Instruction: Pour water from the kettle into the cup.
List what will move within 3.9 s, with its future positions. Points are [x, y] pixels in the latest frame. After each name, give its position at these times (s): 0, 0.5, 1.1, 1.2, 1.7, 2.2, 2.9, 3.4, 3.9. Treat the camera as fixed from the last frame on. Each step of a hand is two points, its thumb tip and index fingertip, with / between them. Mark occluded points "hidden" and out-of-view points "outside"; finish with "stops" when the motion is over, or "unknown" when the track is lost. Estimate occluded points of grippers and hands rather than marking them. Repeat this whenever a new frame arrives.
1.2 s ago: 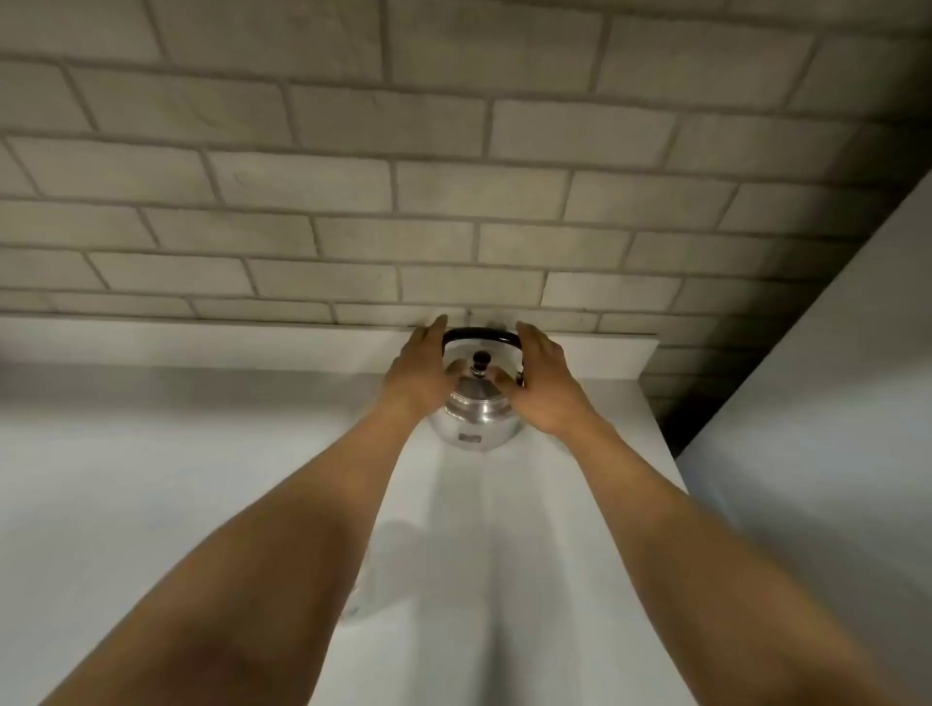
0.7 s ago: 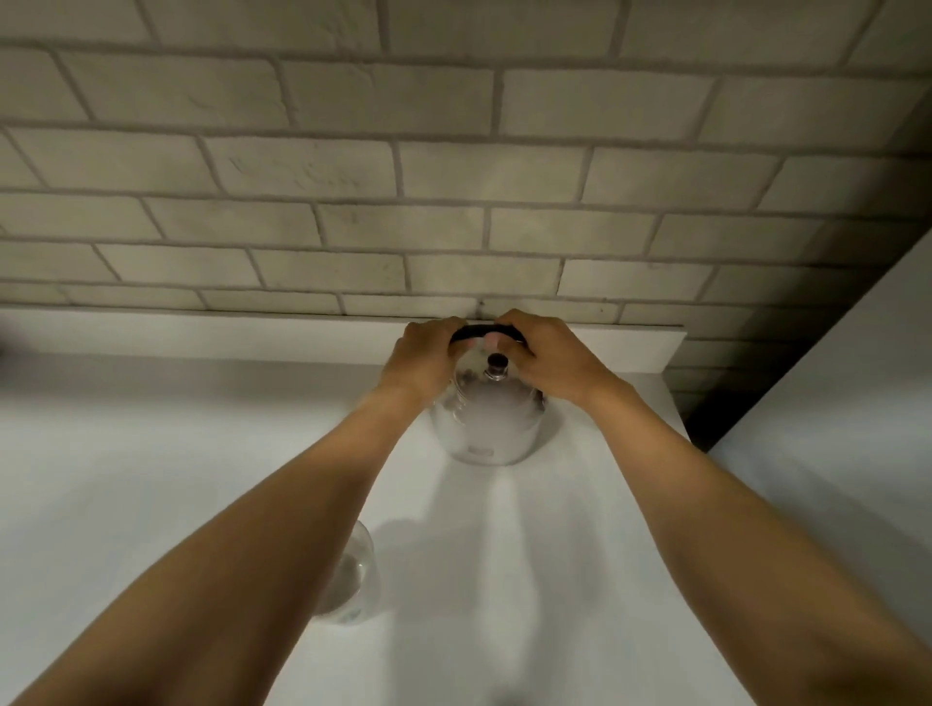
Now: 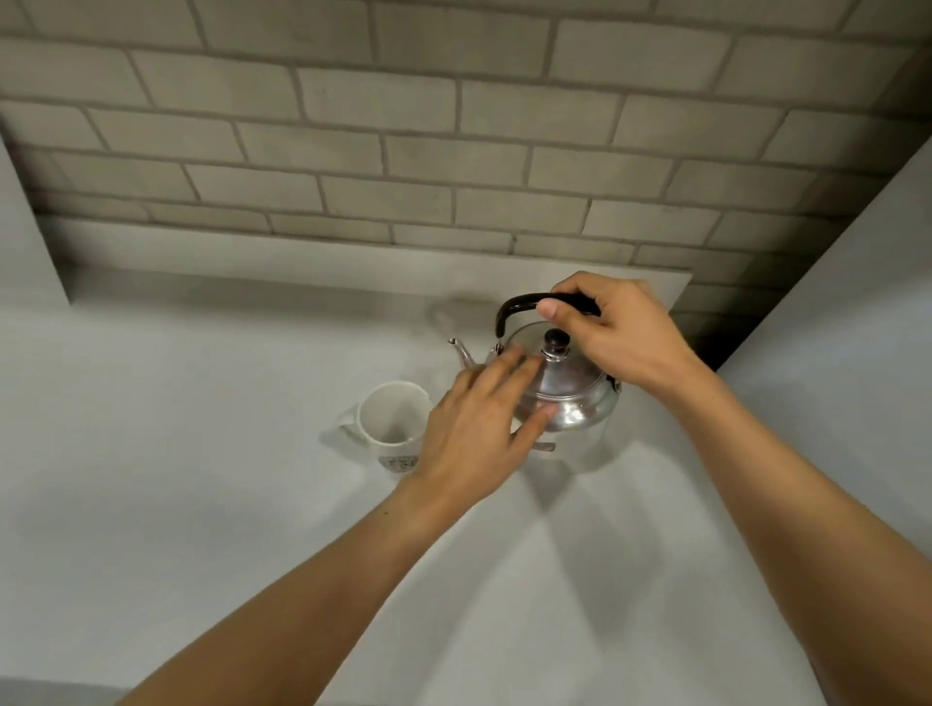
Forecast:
steel kettle with black handle: [556, 384] [555, 423] [541, 416] [545, 415] [552, 407] [565, 393] [572, 378] stops
left hand: [549, 403]/[535, 352] [545, 436]/[519, 376] [515, 420]/[485, 366] [517, 418]/[486, 366] [524, 410]/[493, 362] [534, 399]/[498, 350] [537, 387]/[499, 342] stops
right hand: [545, 299]/[547, 306] [518, 334]/[519, 328] [435, 330]/[431, 322] [432, 329]/[429, 324] [422, 334]/[420, 336] [423, 328]/[425, 329] [418, 316]/[428, 323] [416, 316]/[419, 320] [408, 316]/[417, 319]

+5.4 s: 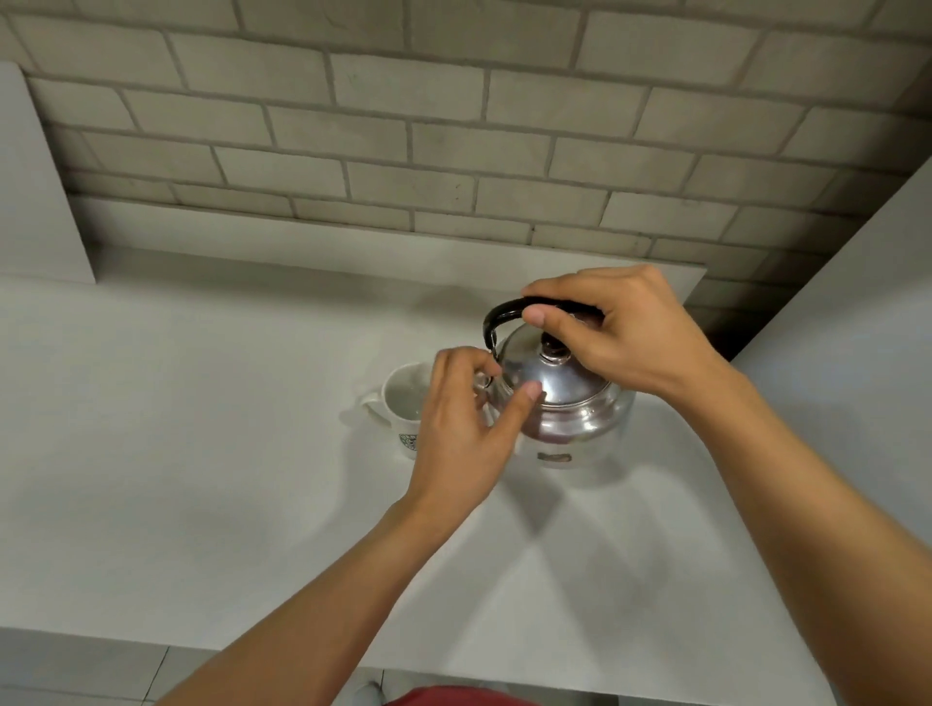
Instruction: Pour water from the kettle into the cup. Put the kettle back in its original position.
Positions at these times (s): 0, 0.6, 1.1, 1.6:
steel kettle with black handle: [561, 395] [578, 388] [552, 311] [539, 298]
left hand: [530, 382]/[502, 368] [543, 325]/[555, 311] [513, 257]/[530, 245] [512, 253]/[521, 246]
right hand: [532, 304]/[524, 291] [621, 324]/[611, 293] [606, 264]/[596, 265] [587, 259]/[577, 262]

